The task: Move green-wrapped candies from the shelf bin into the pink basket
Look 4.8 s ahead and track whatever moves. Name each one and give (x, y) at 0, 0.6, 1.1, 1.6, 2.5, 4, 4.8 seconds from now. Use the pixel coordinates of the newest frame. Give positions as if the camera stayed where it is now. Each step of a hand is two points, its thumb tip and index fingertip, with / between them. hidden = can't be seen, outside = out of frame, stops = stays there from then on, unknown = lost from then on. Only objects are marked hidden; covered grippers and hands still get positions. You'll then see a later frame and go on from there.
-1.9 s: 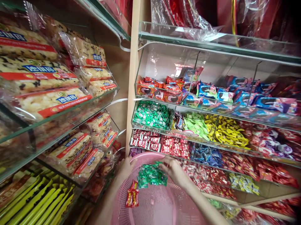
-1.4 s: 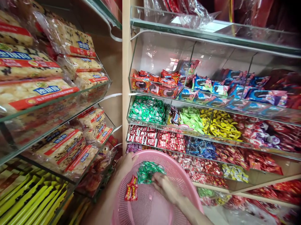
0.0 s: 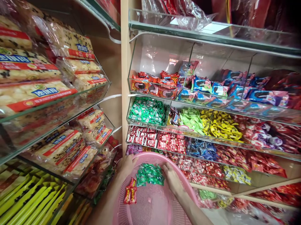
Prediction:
pink plastic basket: (156, 196) (157, 194) (157, 192) (156, 189) (155, 189) (154, 189) (155, 193)
green-wrapped candy: hidden hidden hidden hidden hidden (148, 119) (153, 154)
right hand: (163, 169)/(160, 172) (167, 170)/(162, 169) (153, 121)/(151, 120) (148, 122)/(145, 118) (142, 119)/(145, 118) (146, 121)/(148, 118) (150, 156)/(151, 155)

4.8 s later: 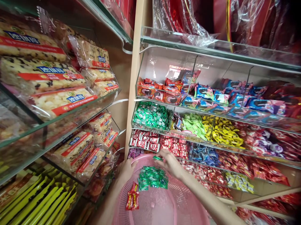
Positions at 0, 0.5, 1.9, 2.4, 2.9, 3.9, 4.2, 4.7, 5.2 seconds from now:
pink plastic basket: (159, 198) (159, 199) (159, 199) (160, 197) (158, 194) (158, 193) (157, 193) stops
green-wrapped candy: (158, 158) (155, 167) hidden hidden hidden hidden hidden hidden hidden
right hand: (155, 159)/(155, 159) (155, 167)/(156, 168) (149, 166)/(151, 167) (155, 123)/(154, 121) (155, 124)/(154, 122) (147, 121)/(153, 122) (147, 124)/(150, 122) (151, 122)/(154, 120) (149, 121)/(152, 117)

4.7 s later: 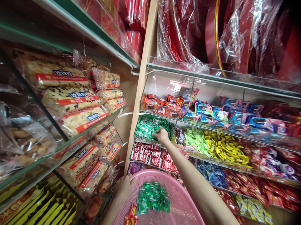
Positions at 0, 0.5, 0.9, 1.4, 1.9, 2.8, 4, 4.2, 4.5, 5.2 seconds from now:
pink plastic basket: (158, 212) (159, 215) (160, 219) (160, 223) outside outside outside outside outside (162, 223)
green-wrapped candy: hidden (154, 131) (159, 128) (163, 189) hidden hidden hidden hidden hidden hidden
right hand: (153, 135)/(156, 133) (151, 133)/(155, 129) (157, 131)/(162, 127) (166, 196)/(160, 187) (169, 206)/(158, 198) (170, 211)/(158, 193) (172, 204)/(161, 197) (172, 203)/(162, 197) (168, 205)/(160, 198) (163, 135)/(164, 133)

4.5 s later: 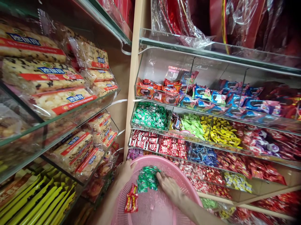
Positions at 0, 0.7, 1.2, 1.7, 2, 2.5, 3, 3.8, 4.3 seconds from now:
green-wrapped candy: hidden hidden hidden hidden hidden (157, 122) (150, 150) (159, 177) hidden
right hand: (163, 183)/(157, 178) (159, 122)/(160, 120) (157, 124)/(159, 122) (162, 122)/(162, 120) (159, 121)/(158, 121) (159, 125)/(156, 124) (153, 146)/(150, 145) (163, 183)/(159, 180) (161, 185)/(159, 183)

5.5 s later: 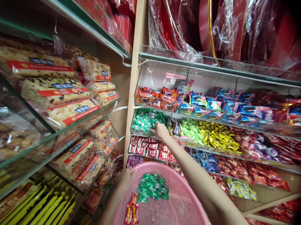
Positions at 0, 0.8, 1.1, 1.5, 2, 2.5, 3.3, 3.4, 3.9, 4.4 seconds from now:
green-wrapped candy: (153, 128) (152, 164) (159, 176) (158, 181) (159, 184) hidden hidden hidden hidden hidden
right hand: (150, 130)/(155, 130) (153, 163)/(151, 166) (158, 174)/(159, 181) (158, 180)/(162, 189) (160, 185)/(160, 190) (155, 165)/(156, 170) (154, 130)/(154, 130) (155, 129)/(154, 129) (157, 132)/(155, 129) (155, 134)/(156, 132)

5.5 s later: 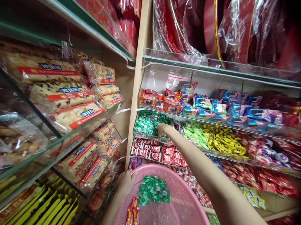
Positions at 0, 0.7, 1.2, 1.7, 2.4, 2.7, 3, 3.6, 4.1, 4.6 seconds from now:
pink plastic basket: (161, 208) (161, 208) (160, 208) (160, 209) (162, 213) (162, 213) (161, 214) (162, 219) stops
green-wrapped candy: hidden hidden hidden (156, 131) (158, 129) (163, 138) (154, 188) (153, 210) (155, 205) (156, 205)
right hand: (159, 138)/(159, 134) (161, 137)/(157, 136) (157, 135)/(157, 134) (157, 136)/(156, 133) (158, 132)/(157, 130) (161, 140)/(160, 137) (156, 190)/(151, 186) (156, 214)/(151, 212) (159, 211)/(157, 209) (160, 210)/(158, 206)

